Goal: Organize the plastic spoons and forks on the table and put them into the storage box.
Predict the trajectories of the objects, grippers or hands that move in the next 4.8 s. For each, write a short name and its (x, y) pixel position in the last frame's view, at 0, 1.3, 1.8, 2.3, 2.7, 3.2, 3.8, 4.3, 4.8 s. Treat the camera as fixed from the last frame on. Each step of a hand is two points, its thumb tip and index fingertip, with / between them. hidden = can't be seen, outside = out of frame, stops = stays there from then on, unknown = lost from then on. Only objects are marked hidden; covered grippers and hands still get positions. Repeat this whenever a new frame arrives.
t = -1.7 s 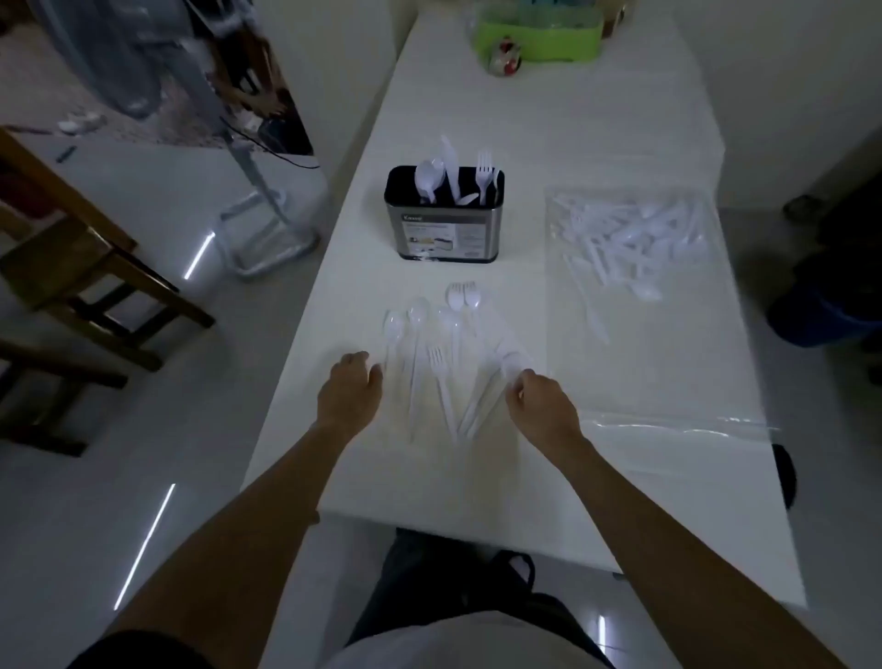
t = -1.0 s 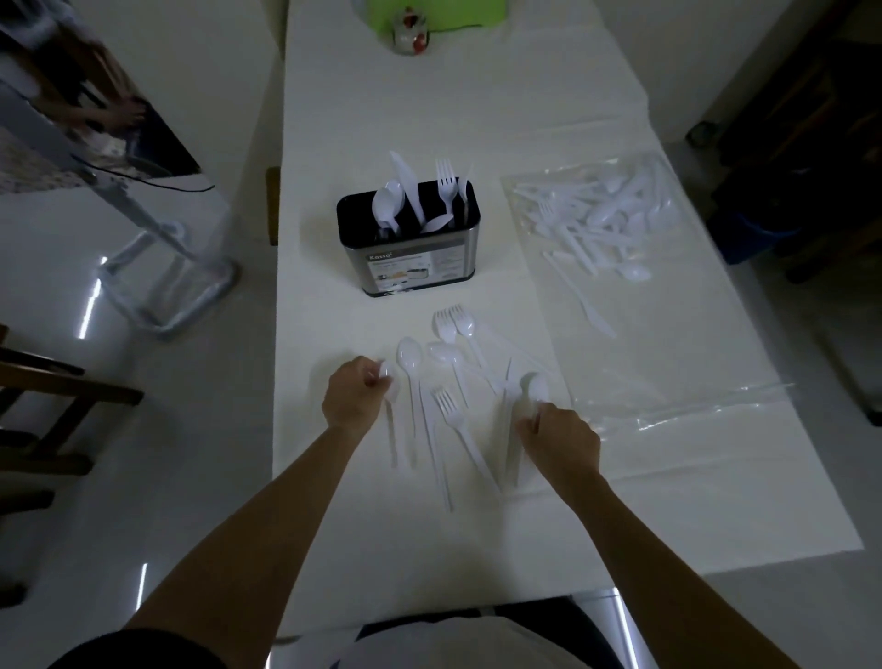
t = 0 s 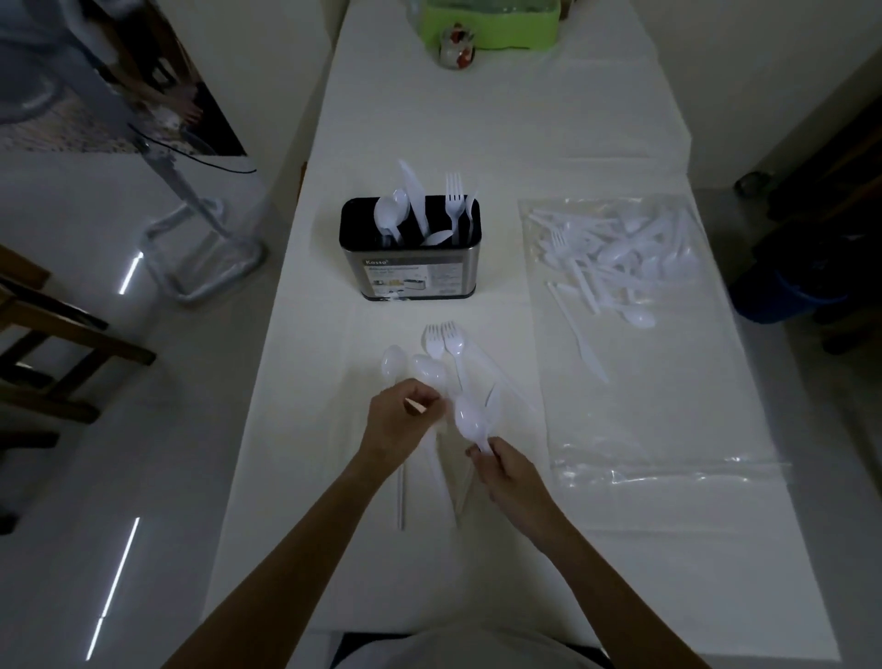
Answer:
white plastic spoon: (475, 430) (496, 418) (483, 436) (473, 434) (468, 446) (470, 295) (396, 214) (391, 224) (392, 224)
white plastic spoon: (395, 370) (465, 424) hidden hidden hidden hidden hidden hidden hidden
left hand: (437, 395)/(429, 395) (453, 399)/(448, 387) (462, 402)/(457, 392) (459, 396)/(467, 391) (470, 390)/(470, 386) (334, 244)/(332, 237) (344, 243)/(362, 235) (346, 241)/(366, 247) (384, 387)/(383, 384)
right hand: (475, 445)/(482, 468) (497, 424)/(476, 442) (481, 416)/(459, 447) (464, 437)/(455, 462) (456, 419)/(453, 441) (468, 267)/(462, 273) (399, 203)/(397, 206) (395, 232)/(405, 233) (479, 388)/(485, 396)

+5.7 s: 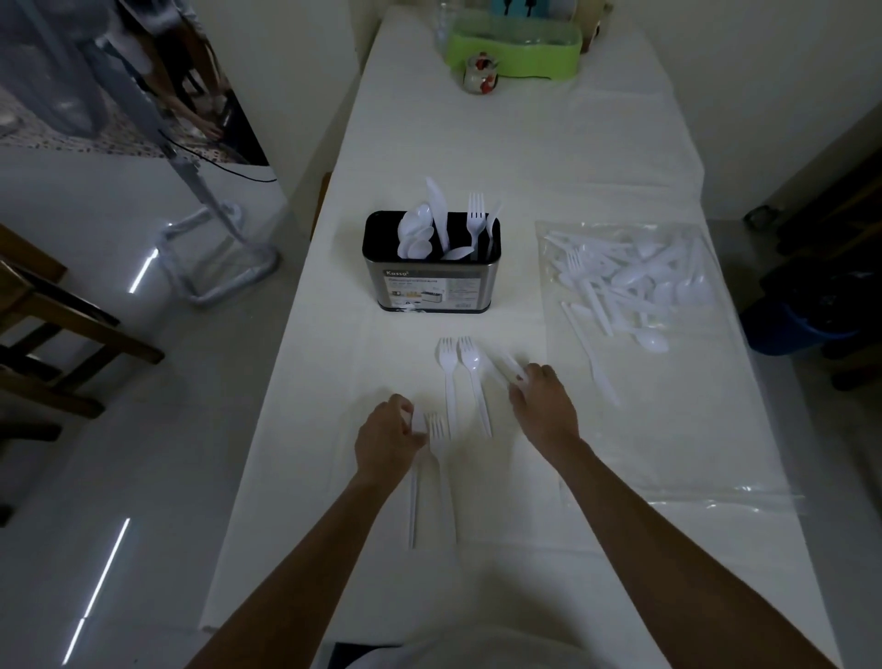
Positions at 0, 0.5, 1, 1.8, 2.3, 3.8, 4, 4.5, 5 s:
white plastic knife: (415, 476) (406, 481) (478, 445) hidden hidden hidden hidden hidden hidden
white plastic knife: (515, 370) (508, 391) (513, 432) (494, 451) (494, 482) (447, 215) stops
white plastic knife: (493, 367) (496, 385) hidden hidden hidden hidden hidden hidden hidden
white plastic fork: (444, 476) (444, 476) (444, 476) (444, 476) (444, 476) (444, 476) (444, 476) (447, 489) (461, 461)
white plastic fork: (477, 382) (477, 382) (477, 382) (477, 382) (477, 382) (477, 382) (477, 382) (476, 377) (489, 427)
left hand: (427, 435)/(411, 413) (408, 422)/(396, 413) (461, 396)/(453, 397) (484, 414)/(475, 381) (483, 417)/(488, 398) (370, 255)/(379, 246) (379, 304)/(379, 301) (441, 433)/(433, 426) (438, 415)/(434, 411)
right hand: (516, 384)/(525, 376) (523, 406)/(533, 407) (505, 446)/(506, 465) (486, 444)/(466, 464) (479, 447)/(473, 463) (461, 234)/(479, 236) (494, 283)/(493, 271) (469, 398)/(487, 393) (492, 435)/(490, 443)

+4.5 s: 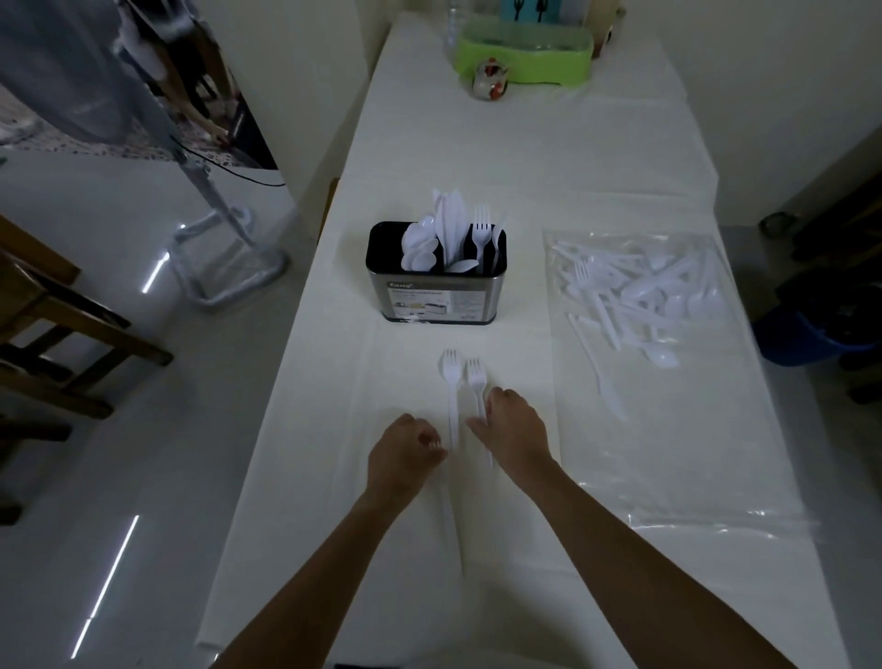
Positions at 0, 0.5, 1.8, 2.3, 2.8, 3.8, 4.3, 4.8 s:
white plastic fork: (449, 503) (464, 476) hidden hidden hidden hidden hidden hidden
white plastic fork: (480, 393) (491, 446) (536, 443) (496, 439) (500, 442) (542, 301) (489, 246) (483, 235)
white plastic fork: (452, 390) (452, 390) (462, 418) (492, 434) hidden hidden hidden hidden
left hand: (443, 448)/(435, 441) (441, 431)/(436, 426) (464, 369)/(453, 384) (481, 407)/(471, 424) (488, 403)/(495, 387) (362, 247)/(355, 233) (367, 259)/(369, 245) (372, 259)/(366, 246)
right hand: (472, 413)/(491, 408) (495, 453)/(493, 461) (535, 467)/(520, 480) (496, 455)/(480, 473) (509, 463)/(494, 483) (555, 268)/(550, 275) (496, 240)/(496, 252) (495, 248)/(503, 241)

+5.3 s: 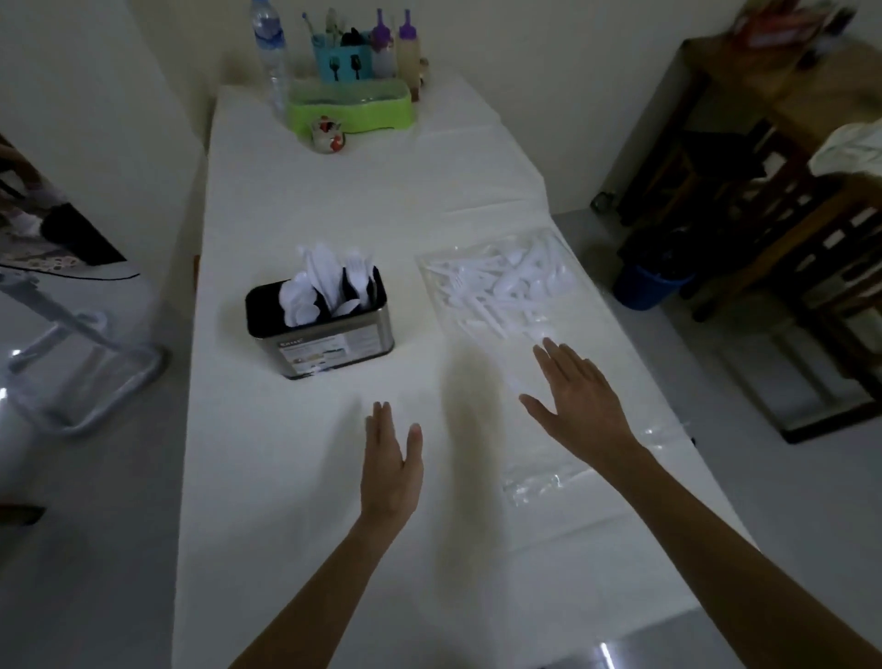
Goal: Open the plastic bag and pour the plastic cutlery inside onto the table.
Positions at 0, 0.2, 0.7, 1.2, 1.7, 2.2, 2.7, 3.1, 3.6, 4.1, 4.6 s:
clear plastic bag: (531, 352) (531, 352) (541, 351) (524, 377) (502, 395) (469, 418) (468, 425) (512, 424) (532, 449) (560, 424) (582, 382)
pile of white plastic cutlery: (496, 280) (496, 280) (496, 280) (530, 295) (540, 327) (502, 352) (527, 378) (533, 397) (533, 444) (513, 440) (480, 444)
left hand: (413, 427)/(381, 401) (483, 450)/(448, 420) (528, 440)/(485, 421) (451, 482)/(473, 488) (442, 497)/(457, 506) (372, 507)/(365, 519) (347, 500)/(348, 504) (369, 481)/(368, 485) (387, 459)/(378, 471) (405, 460)/(413, 461) (413, 452)/(421, 456)
right hand: (520, 393)/(538, 346) (590, 409)/(611, 366) (641, 386)/(653, 367) (625, 426)/(628, 433) (578, 484)/(595, 499) (538, 303)/(552, 299) (591, 352)/(590, 360) (655, 346)/(656, 353) (653, 378)/(646, 393) (700, 318)/(676, 311) (711, 274)/(696, 274)

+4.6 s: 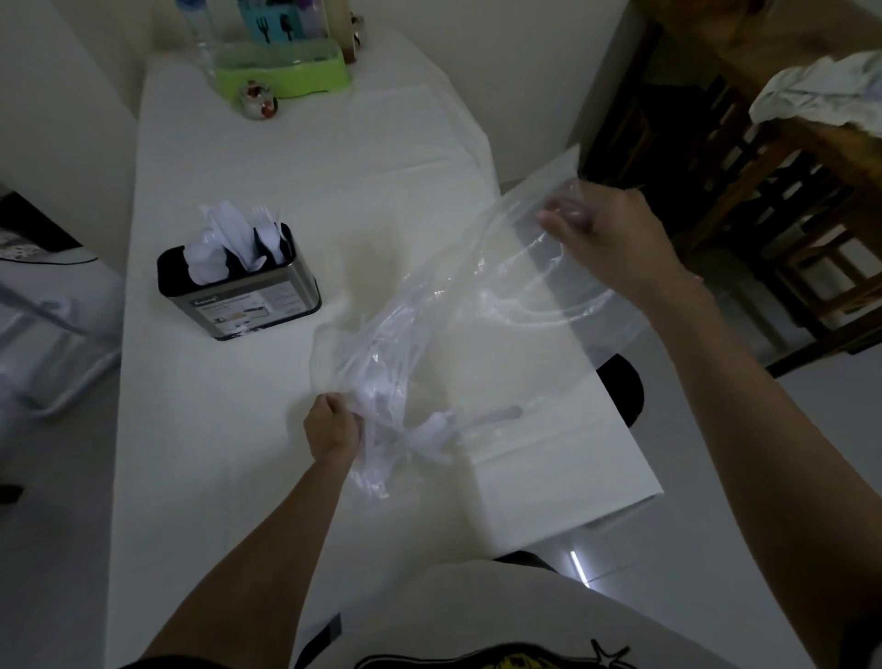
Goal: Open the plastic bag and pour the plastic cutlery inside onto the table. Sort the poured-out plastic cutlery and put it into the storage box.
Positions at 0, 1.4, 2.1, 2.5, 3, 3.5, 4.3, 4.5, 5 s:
clear plastic bag: (482, 324) (516, 360) (496, 385) (482, 380) (490, 379) (479, 376) (484, 381) (484, 375) (494, 369)
pile of white plastic cutlery: (389, 386) (386, 390) (389, 379) (388, 371) (390, 367) (369, 376) (343, 388) (330, 392) (326, 398)
left hand: (331, 399)/(343, 404) (370, 392)/(366, 395) (368, 399)/(362, 395) (376, 401)/(356, 386) (415, 422)/(388, 377) (350, 427)/(347, 393) (394, 428)/(347, 359) (417, 431)/(384, 355) (424, 392)/(396, 356)
right hand: (548, 204)/(548, 208) (463, 381)/(475, 369) (382, 446)/(400, 447) (418, 426)/(424, 448) (429, 424)/(432, 447) (425, 421)/(433, 445) (422, 419)/(429, 442) (424, 420)/(431, 443) (431, 414)/(442, 436)

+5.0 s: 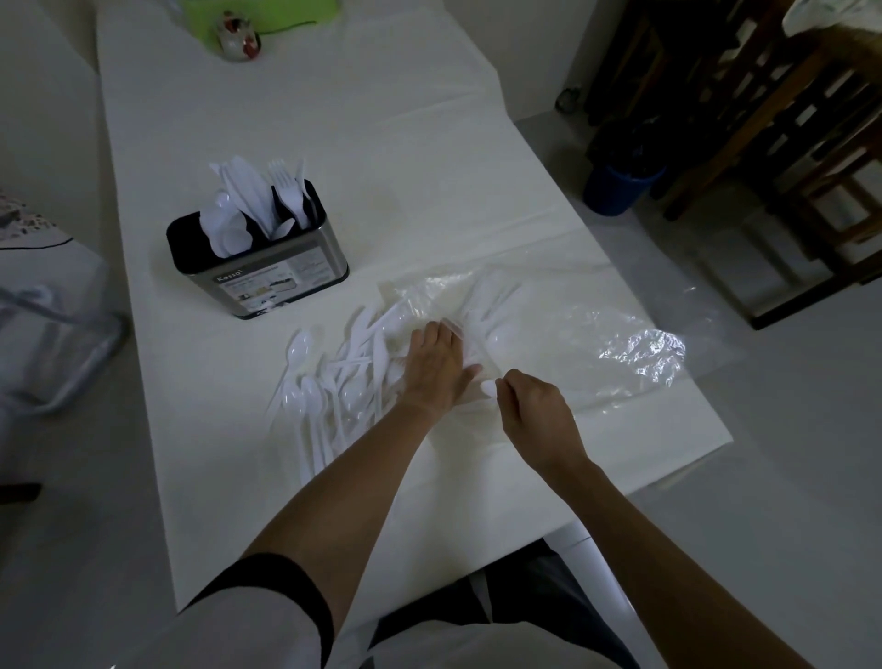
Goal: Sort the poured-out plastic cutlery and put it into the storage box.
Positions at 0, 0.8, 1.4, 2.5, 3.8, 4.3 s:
clear plastic bag: (568, 328) (559, 334) (556, 335) (558, 335) (546, 330) (555, 336)
pile of white plastic cutlery: (372, 372) (351, 382) (339, 386) stops
left hand: (479, 358)/(442, 321) (402, 380)/(402, 376) (387, 390)/(341, 373) (340, 418)/(287, 392) (447, 365)/(452, 350) (374, 383)/(378, 364)

